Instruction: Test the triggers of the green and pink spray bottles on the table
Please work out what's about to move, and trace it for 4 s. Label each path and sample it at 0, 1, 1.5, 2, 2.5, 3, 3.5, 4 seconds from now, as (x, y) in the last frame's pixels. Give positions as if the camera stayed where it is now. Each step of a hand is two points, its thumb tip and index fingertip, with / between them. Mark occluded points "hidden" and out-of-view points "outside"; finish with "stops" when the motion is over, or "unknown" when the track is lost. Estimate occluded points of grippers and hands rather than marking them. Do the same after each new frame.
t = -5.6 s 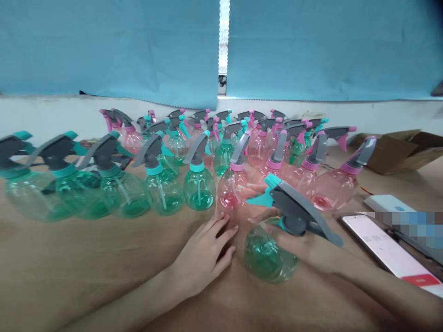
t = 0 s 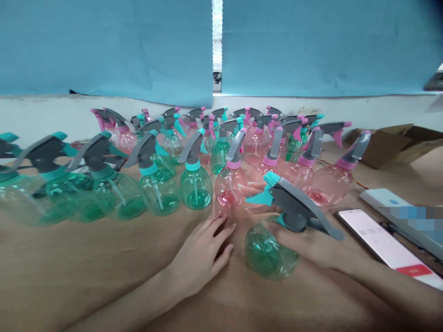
green spray bottle with grey and teal trigger: (278, 235) (278, 235) (279, 235) (279, 236) (279, 236) (280, 238) (278, 236) (266, 242)
right hand: (265, 220)/(261, 219) (262, 220)/(245, 204) (264, 221)/(257, 214) (265, 220)/(254, 213) (270, 222)/(272, 219) (274, 220)/(282, 218) (265, 220)/(258, 214) (253, 220)/(251, 222)

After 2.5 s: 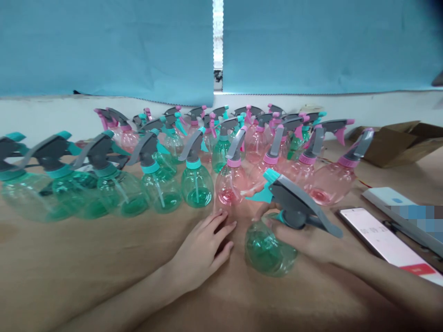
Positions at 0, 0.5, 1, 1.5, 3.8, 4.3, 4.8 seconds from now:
green spray bottle with grey and teal trigger: (278, 233) (279, 234) (277, 233) (265, 238) hidden outside outside
green spray bottle with grey and teal trigger: (26, 188) (26, 188) (26, 188) (26, 188) (19, 207) outside outside
right hand: (269, 219)/(271, 216) (273, 217)/(281, 215) (264, 217)/(257, 211) (253, 218)/(251, 219) outside/(24, 204) outside/(6, 222) outside

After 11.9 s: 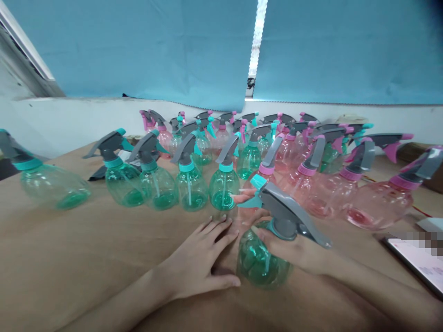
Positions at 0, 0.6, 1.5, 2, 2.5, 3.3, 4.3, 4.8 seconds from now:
right hand: (255, 231)/(245, 228) (263, 234)/(252, 218) (255, 230)/(243, 195) (256, 229)/(238, 193) (254, 230)/(243, 194) (261, 233)/(244, 202) unknown

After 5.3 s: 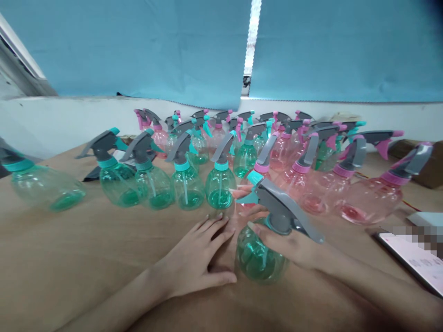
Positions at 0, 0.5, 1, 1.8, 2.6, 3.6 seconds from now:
green spray bottle with grey and teal trigger: (266, 237) (266, 239) (267, 242) (246, 243) (43, 258) (78, 200)
left hand: (237, 284)/(236, 229) (236, 285)/(235, 229) (236, 284)/(235, 228) (240, 292)/(234, 226) (59, 270)/(52, 239) (79, 204)/(70, 190)
right hand: (255, 225)/(230, 199) (258, 228)/(238, 208) (259, 232)/(251, 222) (231, 230)/(215, 193) (20, 288)/(64, 201) (99, 185)/(112, 179)

